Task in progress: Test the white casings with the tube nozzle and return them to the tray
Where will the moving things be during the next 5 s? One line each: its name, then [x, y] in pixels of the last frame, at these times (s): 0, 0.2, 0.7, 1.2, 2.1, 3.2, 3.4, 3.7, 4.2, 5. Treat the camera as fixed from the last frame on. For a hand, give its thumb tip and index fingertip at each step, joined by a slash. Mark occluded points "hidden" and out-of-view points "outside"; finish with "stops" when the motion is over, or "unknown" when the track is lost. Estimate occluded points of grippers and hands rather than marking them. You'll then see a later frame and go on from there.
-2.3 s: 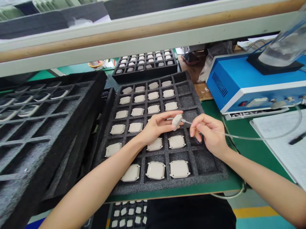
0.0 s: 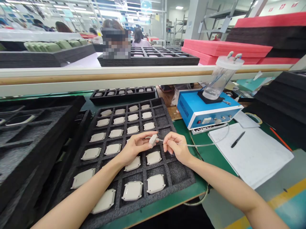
clear tube with nozzle: [162, 141] [162, 141] [162, 141] [162, 141] [175, 128] [166, 137] [163, 138] stops
white watch casing: [153, 140] [153, 140] [153, 140] [153, 140] [151, 133] [180, 174] stops
white watch casing: outside outside outside outside outside outside outside outside outside [51, 147]
left hand: [153, 145]/[157, 133] [153, 146]/[157, 133] [153, 146]/[157, 134] [153, 146]/[157, 134] [151, 131]/[153, 134] [2, 197]/[33, 166] outside outside outside unknown
right hand: [166, 142]/[166, 144] [167, 142]/[165, 144] [166, 142]/[165, 144] [167, 142]/[165, 145] [181, 132]/[180, 133] [170, 139]/[169, 140] [169, 141]/[169, 141] stops

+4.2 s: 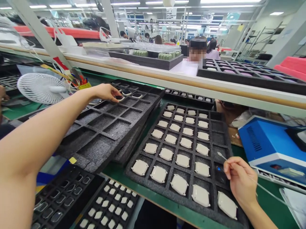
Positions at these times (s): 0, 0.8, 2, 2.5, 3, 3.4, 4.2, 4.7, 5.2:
white watch casing: [119, 97] [151, 117] [198, 151] [198, 152] [198, 152] [199, 153] stops
left hand: [119, 102]/[122, 96] [164, 130]/[169, 111] [212, 162]/[213, 147] [211, 164]/[214, 149] stops

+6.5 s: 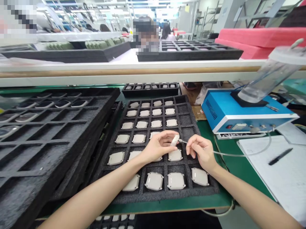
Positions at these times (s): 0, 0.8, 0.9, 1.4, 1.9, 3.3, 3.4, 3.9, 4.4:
clear tube with nozzle: [184, 142] [185, 142] [185, 143] [185, 142] [185, 142] [185, 143] [185, 142] [192, 138] [206, 131]
white watch casing: [175, 141] [175, 139] [175, 139] [175, 140] [175, 140] [175, 140] [175, 140] [174, 139] [192, 148]
left hand: [178, 151]/[178, 135] [179, 149]/[178, 135] [179, 149]/[178, 135] [179, 149]/[178, 135] [178, 150]/[178, 135] [178, 149]/[178, 136] [178, 149]/[178, 136] [178, 149]/[177, 134] [196, 148]/[193, 145]
right hand: [190, 143]/[188, 148] [191, 145]/[189, 147] [191, 145]/[189, 147] [191, 145]/[188, 147] [191, 145]/[189, 147] [191, 145]/[189, 147] [191, 145]/[189, 147] [199, 141]/[197, 144] [210, 135]/[208, 138]

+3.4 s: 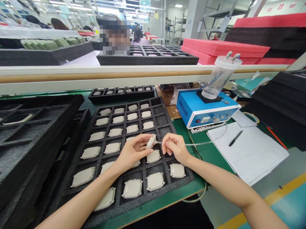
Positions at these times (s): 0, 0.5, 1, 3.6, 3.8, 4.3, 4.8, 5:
clear tube with nozzle: [159, 142] [165, 137] [177, 129] [157, 145] [156, 147] [157, 144] [163, 138] [159, 142]
white watch casing: [151, 142] [150, 142] [169, 147] [169, 151] stops
white watch casing: outside outside outside [137, 163] [100, 149] [7, 197] [148, 136] [148, 136]
left hand: [154, 151]/[153, 137] [153, 150]/[152, 136] [171, 146]/[169, 143] [131, 166]/[133, 153] [81, 163]/[85, 142] [15, 201]/[39, 156] [147, 136]/[148, 128] [148, 136]/[149, 128]
right hand: [166, 143]/[164, 146] [171, 138]/[170, 142] [181, 132]/[179, 134] [161, 147]/[160, 149] [161, 146]/[159, 149] [162, 145]/[160, 149] [167, 138]/[166, 142] [164, 142]/[163, 145]

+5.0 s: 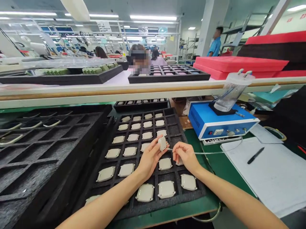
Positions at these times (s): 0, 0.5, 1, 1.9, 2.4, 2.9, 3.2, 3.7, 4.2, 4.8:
left hand: [162, 143]/[163, 136] [164, 145]/[167, 137] [165, 146]/[168, 138] stops

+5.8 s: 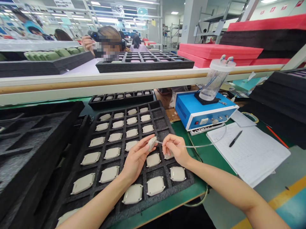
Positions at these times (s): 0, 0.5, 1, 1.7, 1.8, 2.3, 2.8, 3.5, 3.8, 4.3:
clear tube with nozzle: [161, 142] [161, 143] [161, 143] [161, 142] [161, 142] [161, 142] [161, 142] [161, 142] [162, 142] [170, 133]
white watch casing: [152, 143] [152, 143] [152, 143] [152, 143] [152, 143] [152, 143] [152, 143] [152, 143] [152, 143] [159, 140]
left hand: [151, 144]/[154, 136] [150, 144]/[154, 136] [150, 144]/[154, 136] [150, 144]/[154, 136] [150, 144]/[154, 136] [150, 144]/[154, 136] [150, 144]/[154, 136] [151, 144]/[154, 136] [151, 144]/[153, 136] [158, 134]/[161, 138]

